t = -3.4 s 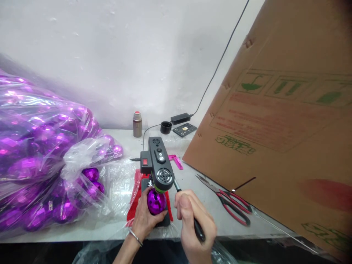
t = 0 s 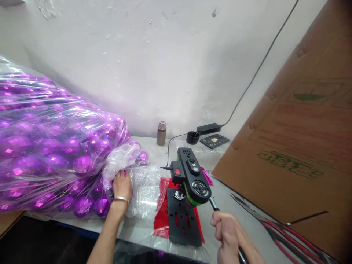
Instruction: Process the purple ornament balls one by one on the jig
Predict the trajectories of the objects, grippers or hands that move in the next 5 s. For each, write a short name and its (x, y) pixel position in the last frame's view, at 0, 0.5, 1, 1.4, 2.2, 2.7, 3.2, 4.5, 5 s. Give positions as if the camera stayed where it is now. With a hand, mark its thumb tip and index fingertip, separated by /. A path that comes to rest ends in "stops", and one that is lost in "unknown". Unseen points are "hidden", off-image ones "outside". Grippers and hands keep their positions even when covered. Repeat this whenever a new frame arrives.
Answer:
purple faceted ornament ball: hidden hidden (156, 196) (176, 216) (184, 217) (184, 217) (184, 218) (186, 215) hidden
black-handled jig lever: (232, 239) (234, 243) (243, 239) (242, 239) (238, 249) (236, 246) (234, 246) (229, 251) (235, 245)
right hand: (221, 218)/(217, 241) (221, 220)/(217, 240) (228, 208)/(224, 237) (228, 209)/(221, 235) (227, 222)/(217, 243) (226, 224)/(216, 247) (228, 228)/(216, 247) (223, 229)/(213, 246) (225, 218)/(217, 242)

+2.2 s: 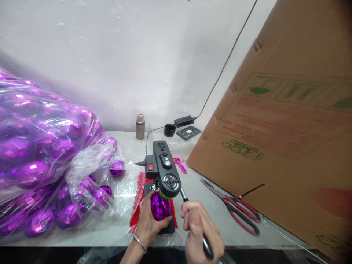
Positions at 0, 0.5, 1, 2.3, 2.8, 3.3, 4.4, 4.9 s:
purple faceted ornament ball: (117, 168) (117, 168) (117, 168) (117, 168) (117, 168) (120, 166) (157, 210) (153, 205)
black-handled jig lever: (200, 233) (199, 230) (198, 231) (193, 236) (197, 231) (197, 231) (202, 227) (202, 227)
right hand: (192, 210)/(184, 231) (192, 212)/(183, 234) (193, 215)/(183, 234) (189, 216)/(181, 233) (190, 207)/(183, 231) (191, 211)/(184, 232) (190, 205)/(183, 226) (191, 205)/(184, 226)

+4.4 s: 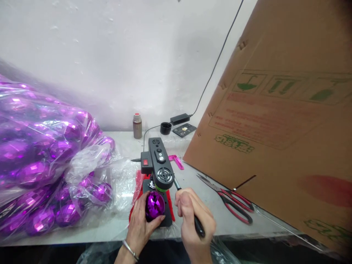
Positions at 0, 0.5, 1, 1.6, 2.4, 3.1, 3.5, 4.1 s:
left hand: (159, 212)/(149, 193) (155, 205)/(146, 187) unknown
right hand: (182, 196)/(177, 216) (183, 197)/(177, 216) (183, 196)/(177, 217) (184, 188)/(183, 214) (184, 191)/(182, 214) (187, 202)/(178, 224) (186, 203)/(177, 226) (188, 201)/(178, 227)

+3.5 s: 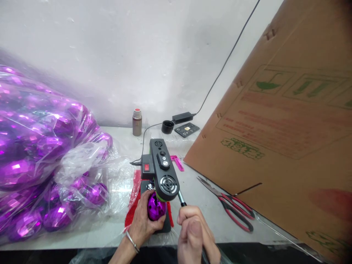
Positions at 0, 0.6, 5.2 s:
black-handled jig lever: (198, 239) (196, 238) (194, 232)
left hand: (160, 213)/(154, 193) (161, 214)/(153, 190) (147, 204)/(134, 192)

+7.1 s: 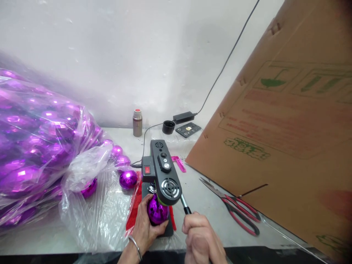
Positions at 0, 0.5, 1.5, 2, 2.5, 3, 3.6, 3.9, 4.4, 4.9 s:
purple faceted ornament ball: (158, 210) (158, 209) (158, 208) (149, 214) hidden hidden hidden hidden hidden hidden
purple faceted ornament ball: (128, 180) (128, 180) (128, 180) (128, 180) (128, 180) (128, 180) (130, 200) (142, 206) (155, 209) (158, 208)
black-handled jig lever: (201, 245) (200, 246) (191, 243) (203, 232) (201, 237) (198, 234) (200, 234) (203, 230) (203, 232) (202, 239)
left hand: (163, 219)/(150, 196) (163, 218)/(150, 196) (163, 216)/(150, 194) (157, 228)/(141, 203) unknown
right hand: (199, 230)/(186, 250) (197, 231)/(183, 247) (192, 236)/(178, 249) (196, 212)/(189, 240) (194, 220)/(186, 242) (193, 220)/(186, 243) (194, 219)/(189, 244) (195, 212)/(192, 244) (196, 217)/(188, 242) (195, 223)/(185, 244)

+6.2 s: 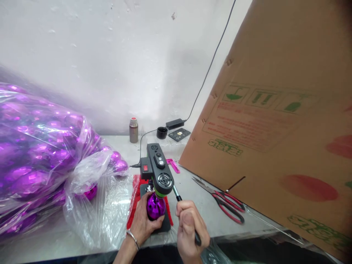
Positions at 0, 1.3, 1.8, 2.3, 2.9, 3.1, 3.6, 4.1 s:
purple faceted ornament ball: (156, 207) (150, 237) hidden hidden hidden hidden hidden hidden
purple faceted ornament ball: (121, 167) (121, 167) (121, 167) (132, 182) (150, 204) (151, 206) (154, 207) (142, 203)
black-handled jig lever: (190, 224) (192, 216) (190, 219) (191, 218) (194, 213) stops
left hand: (160, 215)/(152, 193) (157, 240)/(146, 215) (119, 165)/(118, 166) unknown
right hand: (185, 212)/(178, 229) (188, 197)/(182, 219) (186, 201)/(178, 221) (186, 200)/(179, 220) (185, 193)/(183, 217) (184, 195)/(182, 218) (184, 198)/(180, 217) (185, 195)/(183, 218)

